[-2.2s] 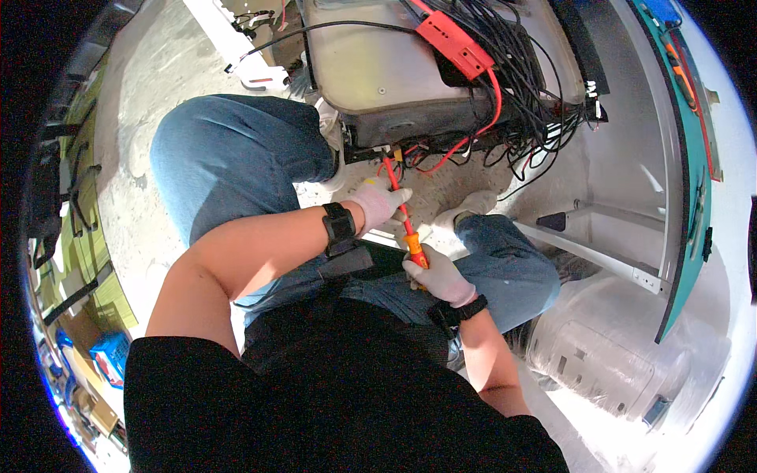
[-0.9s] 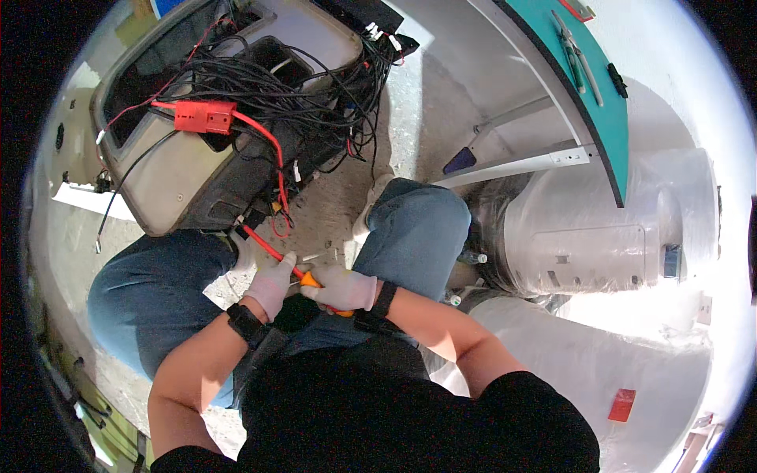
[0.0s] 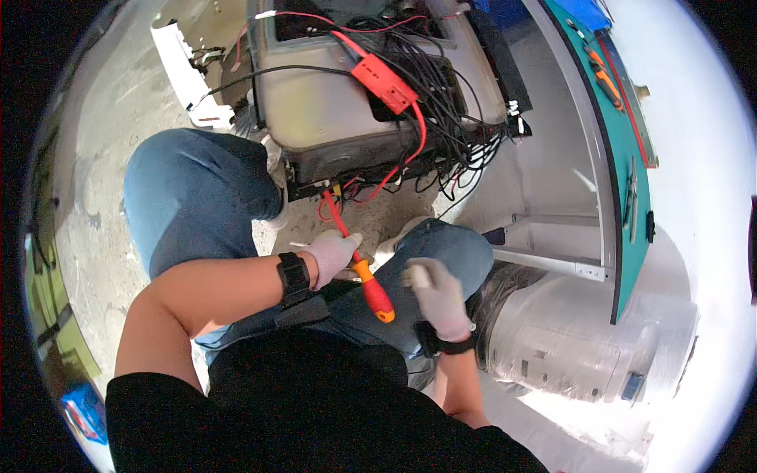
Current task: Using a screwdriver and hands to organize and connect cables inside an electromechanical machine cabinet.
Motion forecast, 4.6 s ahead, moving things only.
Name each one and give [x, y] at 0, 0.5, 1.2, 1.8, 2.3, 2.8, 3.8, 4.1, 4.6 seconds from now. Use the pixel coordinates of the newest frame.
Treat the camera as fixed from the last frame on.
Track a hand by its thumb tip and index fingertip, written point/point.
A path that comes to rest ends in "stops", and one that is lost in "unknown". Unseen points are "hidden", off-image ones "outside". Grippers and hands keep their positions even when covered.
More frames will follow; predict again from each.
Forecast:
red and yellow insulated screwdriver: [357, 257] [362, 255] [375, 245] [379, 247] [379, 246] [376, 247] [376, 244] [373, 245] [366, 246]
smartphone in dark blue case: [493, 236] [493, 236] hidden hidden hidden [483, 216] hidden hidden [476, 252]
left hand: [360, 236]/[358, 251] [368, 241]/[355, 252] [377, 226]/[377, 241] [385, 242]/[378, 242] [379, 237]/[376, 238] [373, 227]/[374, 239] [375, 222]/[381, 231] [373, 224]/[381, 235] [368, 227]/[371, 234]
right hand: [419, 269]/[417, 266] [551, 214]/[546, 209] [485, 234]/[490, 238] [484, 237]/[490, 238] [487, 240]/[492, 239] [480, 237]/[482, 230] [408, 275]/[413, 260] [452, 273]/[464, 262] [466, 268]/[486, 262]

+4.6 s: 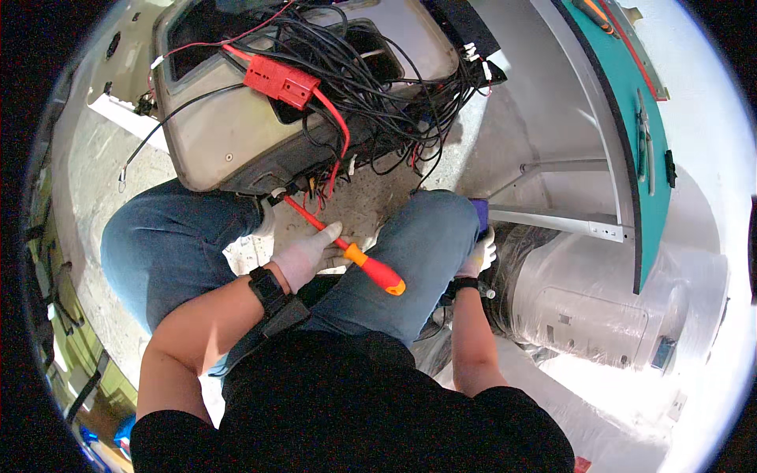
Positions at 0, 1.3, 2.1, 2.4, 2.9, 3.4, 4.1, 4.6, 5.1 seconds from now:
smartphone in dark blue case: [479, 218] [483, 206] [507, 178] [504, 191] [502, 196] stops
right hand: [470, 238]/[492, 228] [467, 220]/[499, 220] [489, 177]/[485, 185] [489, 188]/[484, 195] [495, 186]/[495, 194] [487, 192]/[492, 200] [491, 189]/[500, 197] [492, 193]/[504, 200] [455, 208]/[464, 199]

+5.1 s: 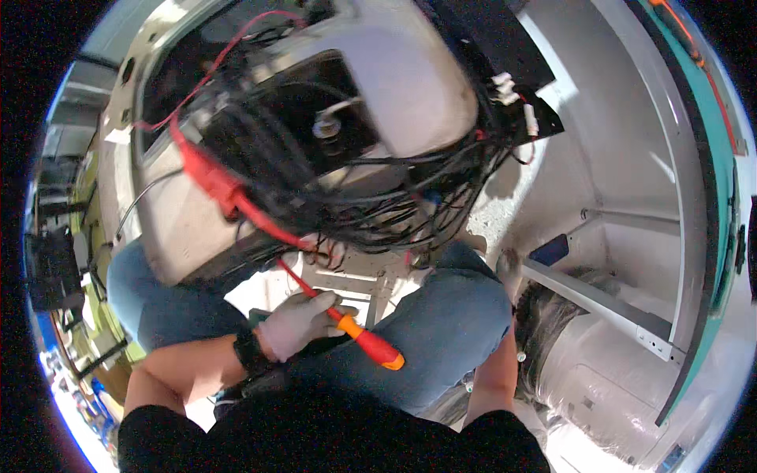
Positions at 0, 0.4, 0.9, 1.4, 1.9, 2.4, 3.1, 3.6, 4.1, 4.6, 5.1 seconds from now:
red and yellow insulated screwdriver: [336, 316] [338, 331] [332, 336] [324, 332] [319, 334] [317, 329] [315, 320] [311, 325] [305, 327] [307, 332] [311, 334]
left hand: [330, 292]/[341, 301] [342, 318]/[350, 322] [333, 320]/[335, 335] [329, 316]/[338, 324] [315, 321]/[328, 324] [299, 297]/[311, 296] [297, 286]/[308, 287] [293, 285]/[305, 289] [293, 287]/[300, 288] [298, 302]/[305, 290] [298, 294]/[303, 290]
right hand: [499, 259]/[512, 249] [551, 290]/[555, 278] [359, 318]/[373, 295] [327, 351]/[333, 337] [323, 352]/[316, 328] [323, 349]/[332, 340] [322, 337]/[319, 319] [318, 346]/[322, 330] [316, 364]/[323, 356] [322, 371]/[324, 361] [329, 391]/[344, 366]

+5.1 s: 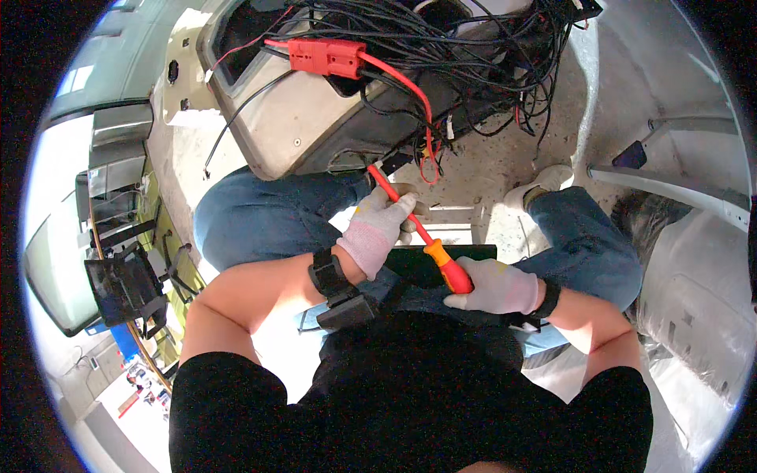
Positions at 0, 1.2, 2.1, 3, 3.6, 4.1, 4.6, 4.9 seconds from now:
left hand: [410, 196]/[414, 195] [418, 199]/[417, 202] [426, 208]/[427, 220] [430, 219]/[438, 220] [434, 214]/[425, 223] [434, 225]/[439, 232] [438, 221]/[434, 225] [438, 222]/[440, 229]
right hand: [451, 303]/[462, 277] [450, 291]/[463, 290] [445, 278]/[454, 283] [446, 284]/[454, 278] [449, 290]/[457, 284] [447, 287]/[454, 282] [448, 274]/[454, 274] [448, 272]/[454, 275]

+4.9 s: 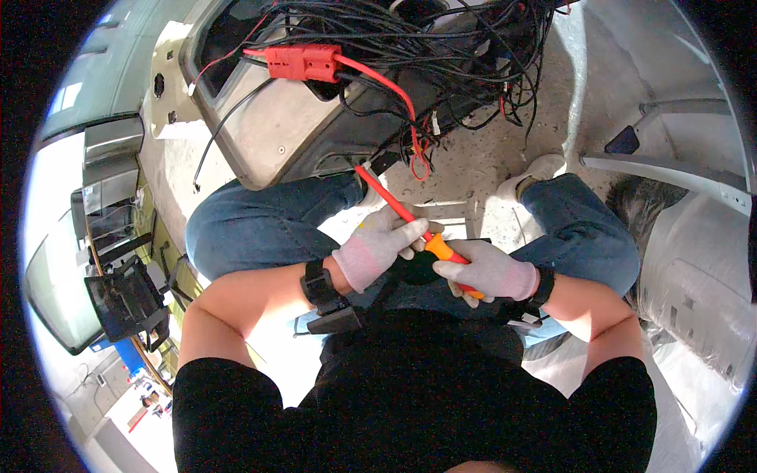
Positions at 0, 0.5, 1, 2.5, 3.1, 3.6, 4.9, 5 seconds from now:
left hand: [426, 220]/[429, 226] [423, 215]/[422, 206] [418, 209]/[414, 219] [416, 204]/[410, 210] [421, 215]/[417, 229] [421, 220]/[427, 215] [406, 203]/[412, 202] [406, 200]/[412, 200]
right hand: [439, 269]/[447, 272] [436, 270]/[445, 273] [437, 278]/[443, 271] [438, 273]/[444, 271] [438, 285]/[443, 273] [435, 284]/[444, 271] [443, 267]/[454, 267] [442, 265]/[455, 264]

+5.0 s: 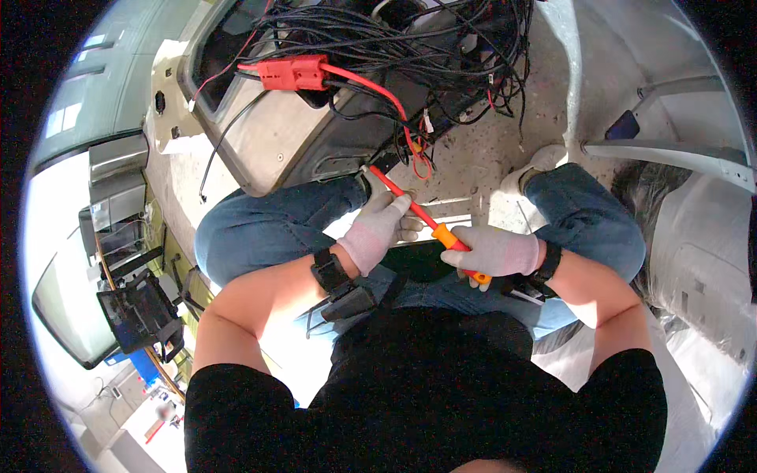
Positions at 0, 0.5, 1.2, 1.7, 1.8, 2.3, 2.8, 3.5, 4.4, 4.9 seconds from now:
left hand: [406, 198]/[413, 199] [405, 196]/[412, 197] [411, 201]/[412, 197] [413, 207]/[417, 207] [413, 207]/[416, 208] [413, 205]/[414, 198] [417, 209]/[416, 212] [412, 201]/[412, 197] [417, 202]/[418, 207] [424, 199]/[419, 206]
right hand: [445, 260]/[459, 259] [444, 262]/[456, 257] [444, 266]/[458, 255] [444, 269]/[460, 258] [444, 273]/[459, 261] [447, 271]/[456, 252] [442, 270]/[452, 257] [456, 276]/[454, 248] [449, 272]/[456, 252] [446, 264]/[458, 249]

